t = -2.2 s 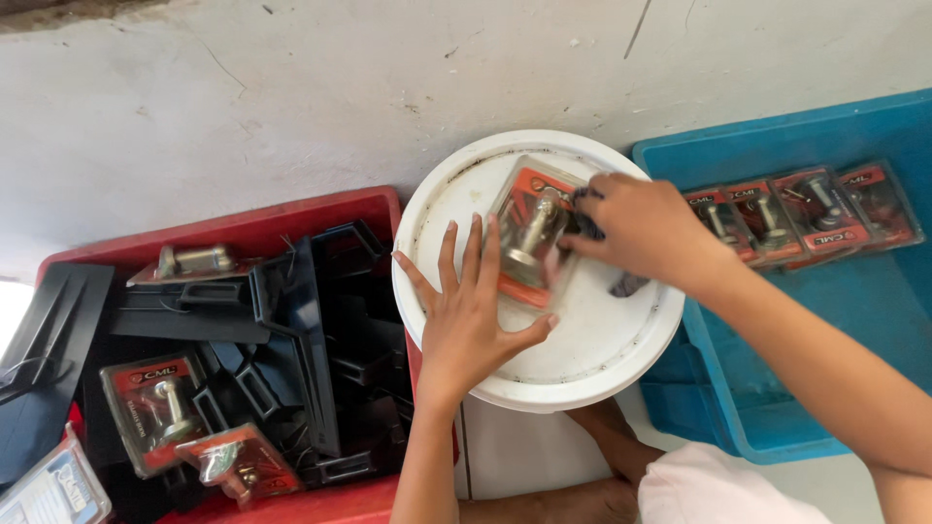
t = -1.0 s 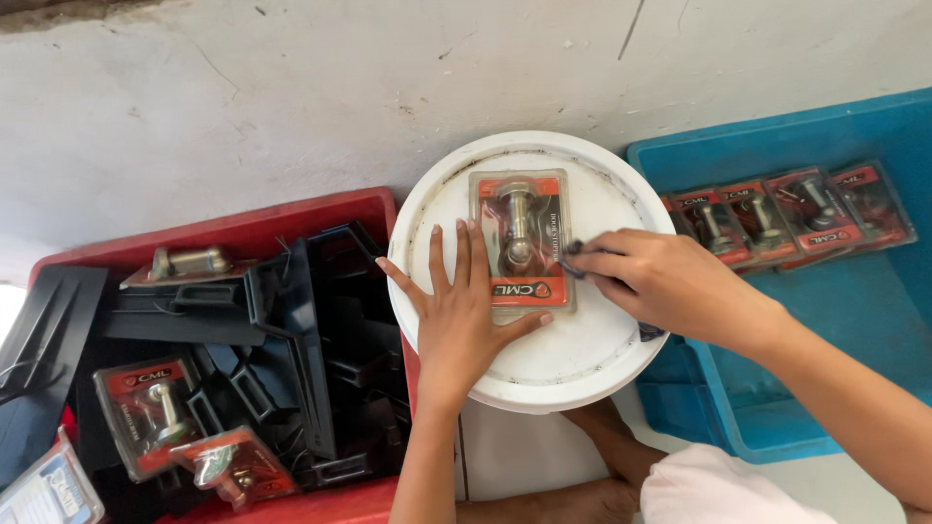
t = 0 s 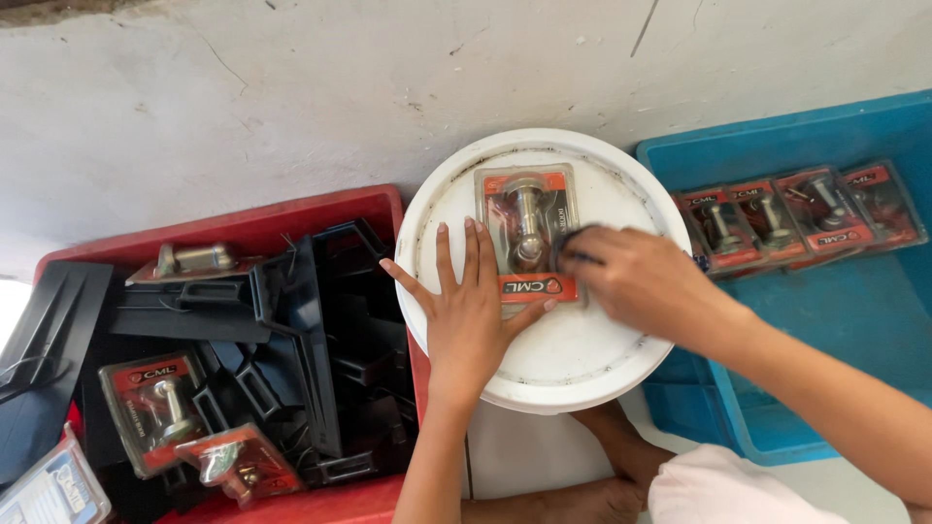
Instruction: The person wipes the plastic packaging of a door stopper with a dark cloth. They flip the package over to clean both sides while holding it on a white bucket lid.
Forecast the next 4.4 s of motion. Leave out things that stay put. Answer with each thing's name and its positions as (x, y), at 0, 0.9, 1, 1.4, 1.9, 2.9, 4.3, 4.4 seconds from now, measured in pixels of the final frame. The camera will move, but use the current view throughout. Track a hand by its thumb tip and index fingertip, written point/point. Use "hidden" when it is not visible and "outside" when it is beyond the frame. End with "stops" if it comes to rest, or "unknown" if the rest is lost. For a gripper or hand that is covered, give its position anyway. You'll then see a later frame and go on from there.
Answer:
dark cloth: (577, 250) (596, 180) (594, 179) (608, 183) (608, 183) (616, 217) (570, 216) (571, 207)
left hand: (555, 302)/(478, 224) (549, 310)/(512, 278) (545, 308)/(509, 295) (528, 313)/(478, 229) (510, 264)/(504, 254) (523, 213)/(480, 161) (562, 343)/(483, 190) (564, 359)/(487, 192)
right hand: (597, 268)/(567, 263) (587, 218)/(581, 181) (585, 221)/(579, 181) (582, 253)/(548, 222) (570, 238)/(562, 237) (579, 201)/(579, 188) (552, 231)/(548, 196) (559, 214)/(549, 188)

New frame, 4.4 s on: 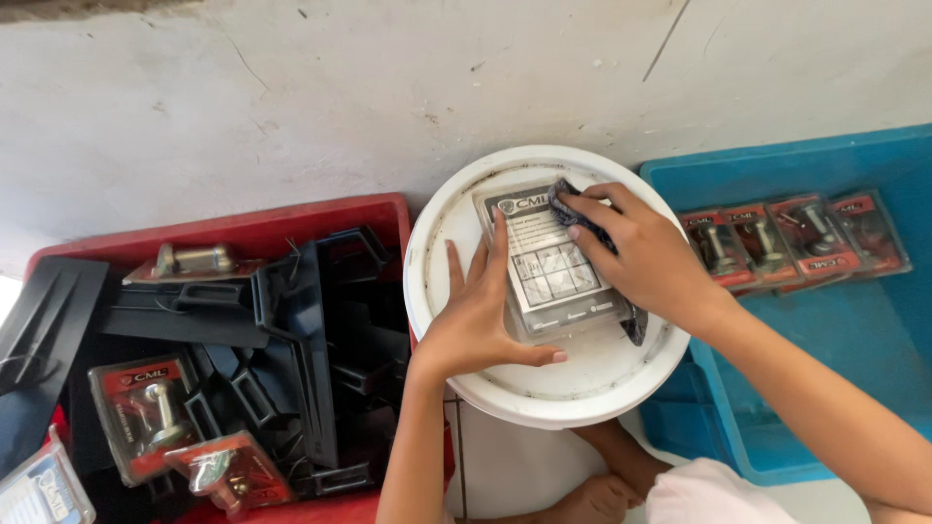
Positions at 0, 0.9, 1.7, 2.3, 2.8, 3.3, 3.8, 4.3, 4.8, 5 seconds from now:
CML door stopper in plastic blister pack: (548, 262) (559, 266) (564, 267) (567, 267) (566, 269) (556, 262) stops
dark cloth: (585, 223) (587, 228) (602, 229) (599, 224) (616, 250) (603, 234) (603, 241) (614, 288) (601, 250) (604, 222)
right hand: (573, 229)/(564, 203) (581, 246)/(577, 232) (583, 236)/(581, 229) (581, 201)/(571, 196) (605, 243)/(600, 241) (587, 231)/(592, 223) (598, 244)/(598, 229) (621, 300)/(612, 285) (600, 247)/(595, 240) (591, 222)/(584, 212)

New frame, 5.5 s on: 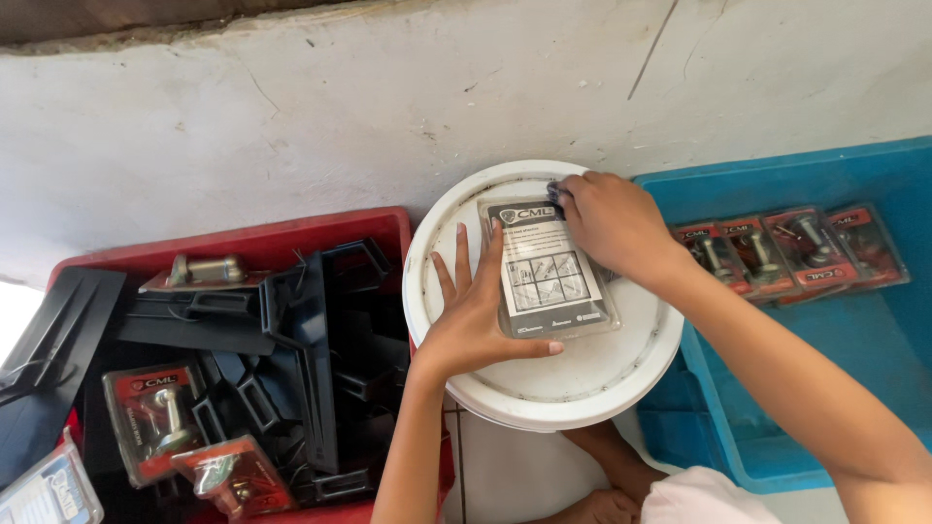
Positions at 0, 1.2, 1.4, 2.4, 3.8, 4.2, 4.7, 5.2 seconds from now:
dark cloth: (562, 201) (592, 271) (592, 240) (565, 202) (601, 265) (594, 242) (596, 265) (600, 272)
right hand: (566, 201)/(567, 196) (588, 280)/(594, 266) (583, 248)/(587, 233) (572, 205)/(563, 197) (600, 266)/(594, 258) (591, 242)/(585, 237) (597, 266)/(592, 258) (599, 275)/(598, 265)

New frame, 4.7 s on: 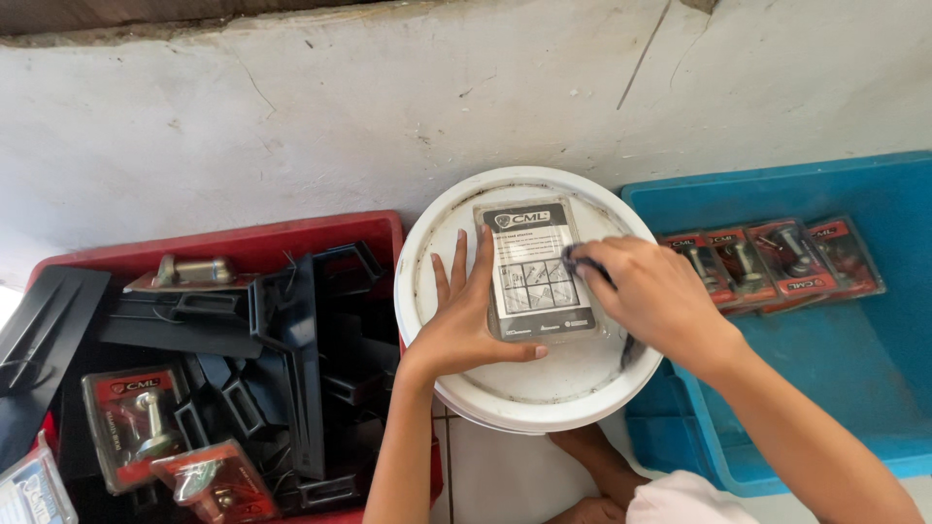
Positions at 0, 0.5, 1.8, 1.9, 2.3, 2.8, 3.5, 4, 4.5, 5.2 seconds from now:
dark cloth: (584, 266) (589, 273) (586, 266) (586, 267) (582, 246) (585, 242) (586, 257) (583, 242) (579, 243) (573, 248)
right hand: (585, 267)/(580, 260) (587, 276)/(586, 267) (587, 267)/(584, 262) (587, 268)/(584, 263) (580, 252)/(576, 244) (581, 246)/(576, 237) (582, 262)/(581, 253) (580, 246)/(575, 237) (578, 247)/(575, 238) (575, 258)/(573, 248)

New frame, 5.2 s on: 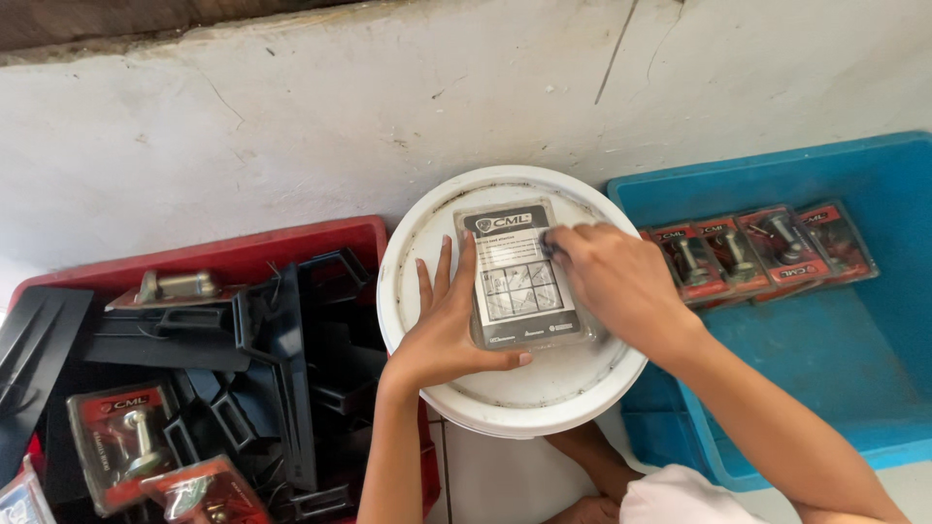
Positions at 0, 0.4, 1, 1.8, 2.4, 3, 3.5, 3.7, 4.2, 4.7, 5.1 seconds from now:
dark cloth: (556, 247) (573, 276) (551, 211) (551, 218) (571, 268) (582, 319) (561, 230) (555, 223) (583, 292) (536, 213) (523, 207)
right hand: (558, 258)/(556, 247) (572, 280)/(568, 272) (541, 211)/(539, 203) (545, 225)/(551, 223) (569, 272)/(562, 262) (583, 324)/(572, 308) (555, 232)/(552, 225) (549, 225)/(543, 215) (572, 299)/(566, 288) (547, 207)/(530, 204) (538, 205)/(515, 202)

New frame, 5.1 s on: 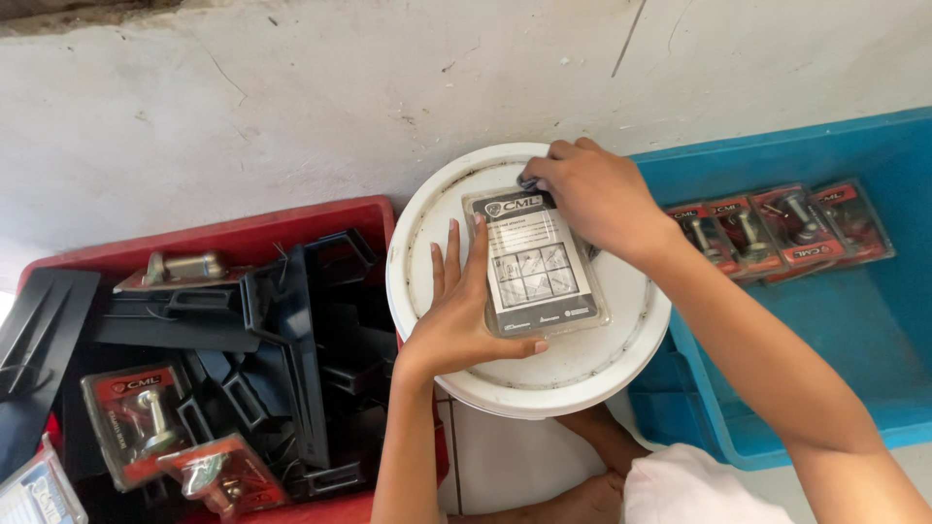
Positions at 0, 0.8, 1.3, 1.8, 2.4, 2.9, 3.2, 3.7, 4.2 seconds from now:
dark cloth: (537, 185) (586, 211) (590, 237) (606, 286) (551, 314) (581, 309) (526, 314) (550, 294) (537, 289)
right hand: (553, 183)/(529, 180) (577, 215)/(567, 200) (586, 240)/(577, 227) (601, 294)/(591, 276) (567, 321)/(545, 324) (599, 325)/(586, 316) (538, 322)/(524, 320) (562, 306)/(551, 299) (546, 304)/(535, 295)

